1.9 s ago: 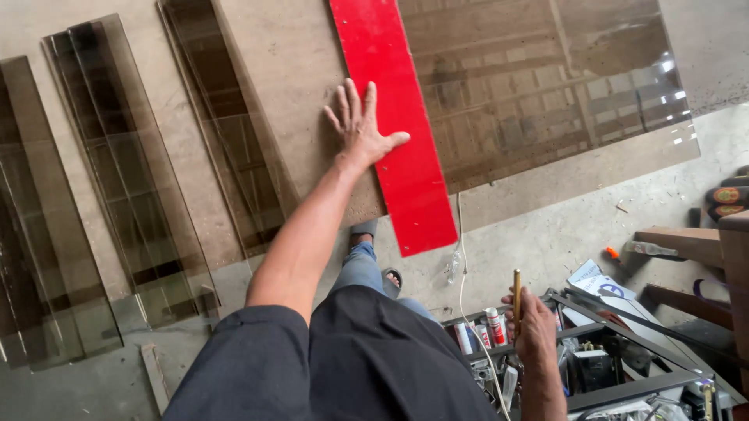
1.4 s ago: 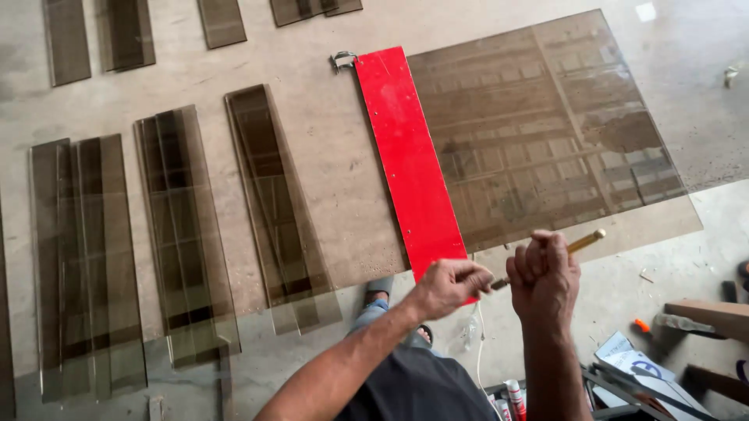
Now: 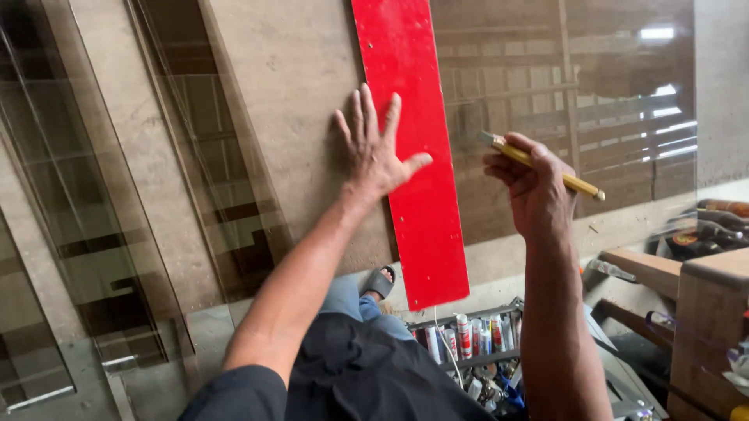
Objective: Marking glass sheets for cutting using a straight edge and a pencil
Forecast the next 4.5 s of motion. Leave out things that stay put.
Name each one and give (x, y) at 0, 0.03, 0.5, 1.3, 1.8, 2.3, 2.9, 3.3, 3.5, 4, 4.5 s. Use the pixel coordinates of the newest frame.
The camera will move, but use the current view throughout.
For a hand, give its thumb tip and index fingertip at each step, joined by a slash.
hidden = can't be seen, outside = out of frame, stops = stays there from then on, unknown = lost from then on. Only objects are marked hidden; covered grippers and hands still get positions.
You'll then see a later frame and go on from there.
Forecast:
red straight edge: (410, 129) (409, 126) (402, 87) (406, 103) (419, 166) (420, 190) (414, 157) (410, 151) (407, 149) (406, 141) (375, 139)
gold pencil-style glass cutter: (543, 167) (539, 151) outside (459, 18) (488, 280) (480, 318) (464, 272) (467, 271) (468, 274) (463, 267) (458, 330)
left hand: (432, 159)/(396, 94) (435, 159)/(396, 94) (441, 154)/(399, 85) (442, 158)/(396, 91) (442, 152)/(394, 97) (473, 206)/(451, 160) (476, 269)/(469, 227) (475, 269)/(467, 226) (475, 271)/(467, 227) (431, 276)/(398, 254) (392, 266)/(379, 283)
right hand: (533, 151)/(509, 139) (526, 133)/(503, 124) outside (449, 3)/(430, 8) (487, 267)/(470, 254) (466, 315)/(471, 325) (485, 267)/(463, 263) (485, 265)/(465, 265) (486, 266)/(466, 266) (484, 262)/(461, 260) (471, 318)/(447, 323)

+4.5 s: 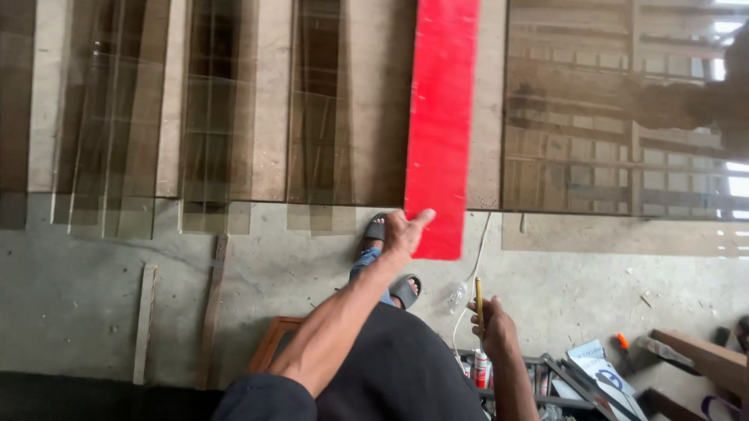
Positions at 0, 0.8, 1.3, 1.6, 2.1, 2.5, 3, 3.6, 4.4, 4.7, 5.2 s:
red straight edge: (441, 111) (388, 117) (500, 119) (489, 112) (487, 127) (487, 127) (487, 127) (506, 118) (514, 104) (510, 101) (508, 129)
gold pencil-style glass cutter: (480, 309) (481, 323) (520, 356) (554, 349) (698, 252) outside (712, 336) (657, 87) outside outside (575, 210)
narrow tinted glass strip: hidden (348, 121) (383, 107) stops
left hand: (433, 211)/(417, 226) (383, 198)/(378, 213) (492, 197)/(480, 217) (499, 138)/(466, 93) (562, 150)/(556, 120) (662, 266)/(661, 266) (636, 275)/(635, 275) (546, 108)/(525, 64) (544, 105)/(524, 55) (542, 112)/(523, 61) (541, 112)/(517, 70)
right hand: (496, 297)/(470, 302) (493, 312)/(478, 315) (532, 349)/(513, 349) (560, 341)/(545, 336) (723, 240)/(700, 226) outside (711, 314)/(671, 283) (647, 66)/(624, 71) outside outside (574, 195)/(559, 189)

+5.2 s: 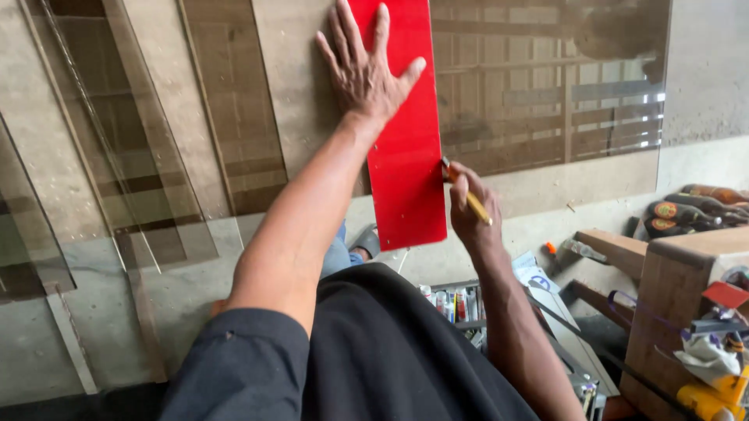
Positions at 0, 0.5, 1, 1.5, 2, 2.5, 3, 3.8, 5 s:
red straight edge: (401, 76) (396, 102) (386, 82) (387, 70) (386, 73) (306, 105) (227, 64) (255, 108) (255, 108)
gold pencil-style glass cutter: (467, 193) (456, 299) (446, 228) (446, 222) (447, 225) (461, 281) (462, 237) (575, 315) outside
large tinted glass sheet: (548, 76) (548, 76) (548, 76) (548, 76) (548, 76) (548, 76) (548, 76) (561, 102) (508, 100)
left hand: (423, 63)/(382, 6) (419, 65)/(384, 39) (459, 217)/(452, 169) (460, 220)/(452, 171) (401, 208)/(376, 218) (342, 229)/(318, 247) (233, 220)/(217, 216) outside (466, 219)/(427, 181)
right hand: (463, 178)/(450, 166) (441, 290)/(441, 301) (461, 228)/(445, 213) (470, 214)/(446, 219) (473, 214)/(443, 215) (471, 256)/(452, 256) (474, 210)/(462, 207) (565, 285)/(560, 288) (724, 266)/(736, 231)

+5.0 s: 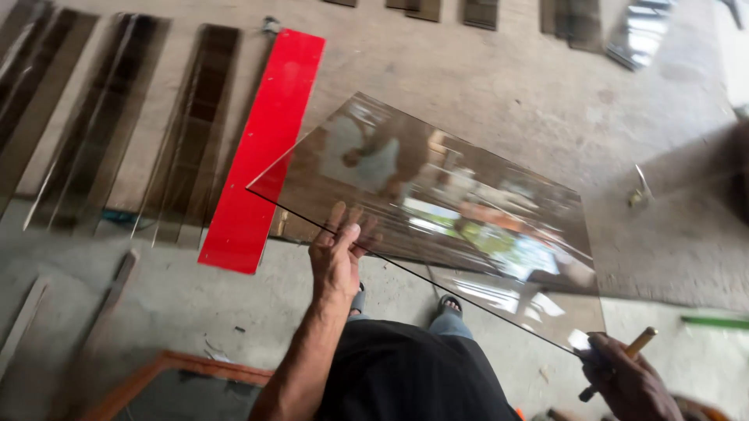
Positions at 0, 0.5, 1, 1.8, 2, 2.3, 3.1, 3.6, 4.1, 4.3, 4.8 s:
gold pencil-style glass cutter: (620, 361) (664, 253) (651, 318) (602, 324) (613, 320) (642, 289) (555, 127) (574, 233) (527, 343) (496, 340) (484, 325)
large tinted glass sheet: (451, 216) (496, 220) (518, 238) (471, 249) (480, 250) (486, 252) (457, 179) (437, 184) stops
left hand: (357, 228)/(343, 204) (431, 265)/(400, 254) (448, 305)/(430, 291) (357, 239)/(366, 251) (370, 235)/(378, 242) (362, 274)/(373, 277) (427, 281)/(442, 285) (415, 290)/(417, 292) (264, 229)/(218, 217) (269, 213)/(216, 188) (260, 220)/(222, 179)
right hand: (590, 372)/(593, 336) (639, 251)/(624, 260) (643, 294)/(602, 300) (590, 295)/(580, 303) (604, 291)/(595, 298) (622, 264)/(597, 274) (533, 120)/(536, 130) (566, 235)/(556, 242) (522, 318)/(507, 328) (474, 339)/(492, 318) (492, 302)/(485, 308)

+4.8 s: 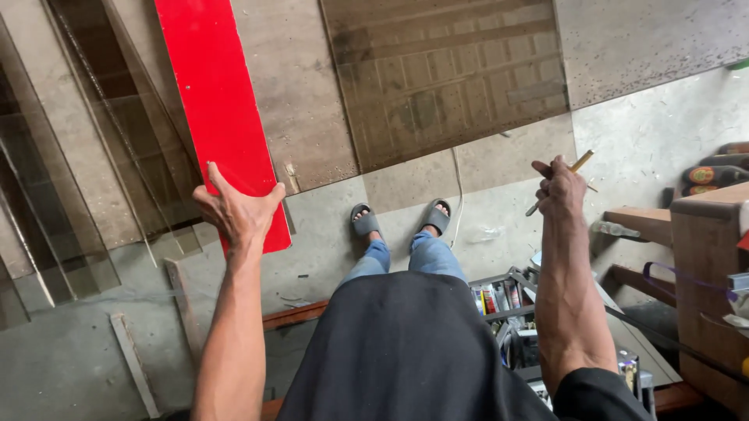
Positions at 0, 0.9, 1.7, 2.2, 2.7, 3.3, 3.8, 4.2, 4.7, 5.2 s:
red straight edge: (218, 99) (295, 83) (365, 76) (363, 77) (363, 77) (358, 60) (349, 15) (347, 10) (347, 15) (369, 75)
gold pencil-style glass cutter: (559, 182) (578, 160) (551, 210) (547, 176) (508, 253) (485, 114) outside outside outside (448, 175)
left hand: (280, 190)/(213, 166) (353, 162)/(291, 145) (394, 113)/(345, 59) (472, 209)/(474, 206) (455, 201)/(459, 200) (385, 65)/(330, 15) (390, 69)/(329, 2) (389, 67)/(329, 1) (393, 73)/(330, 5) (387, 64)/(333, 15)
right hand: (562, 154)/(555, 164) (575, 131)/(563, 143) (557, 181)/(537, 188) (594, 145)/(551, 135) (489, 234)/(464, 208) (472, 94)/(451, 94) outside outside outside (440, 162)/(431, 153)

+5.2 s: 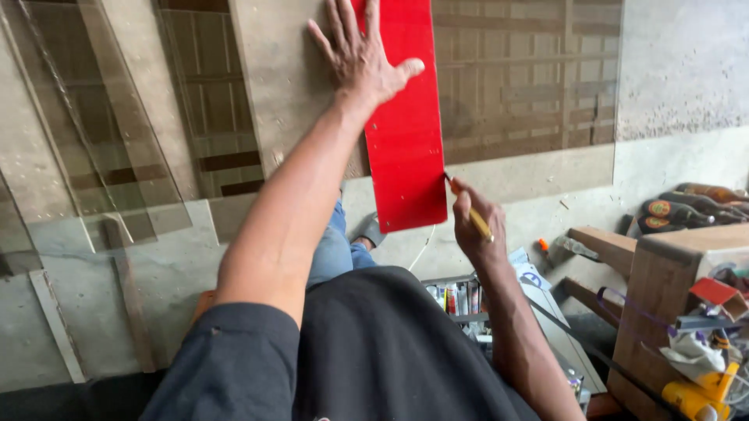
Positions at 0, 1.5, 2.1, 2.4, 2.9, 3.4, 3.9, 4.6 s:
red straight edge: (400, 76) (391, 40) (363, 52) (317, 44) (454, 66) (452, 31) (474, 50) (474, 50)
gold pencil-style glass cutter: (470, 209) (445, 206) (436, 262) (439, 285) (471, 306) (524, 298) (703, 212) (636, 122)
narrow tinted glass strip: hidden hidden hidden (344, 92) (323, 45) stops
left hand: (421, 65)/outside (458, 208)/(450, 157) (378, 184)/(372, 189) (322, 176)/(308, 184) (425, 170)/(415, 197) (461, 95)/(422, 29) (599, 225)/(585, 237) (494, 70)/(457, 31)
right hand: (466, 195)/(454, 180) (465, 195)/(443, 207) (463, 247)/(425, 253) (462, 270)/(428, 276) (490, 290)/(460, 294) (519, 298)/(504, 294) (729, 193)/(706, 179) (639, 99)/(597, 85)

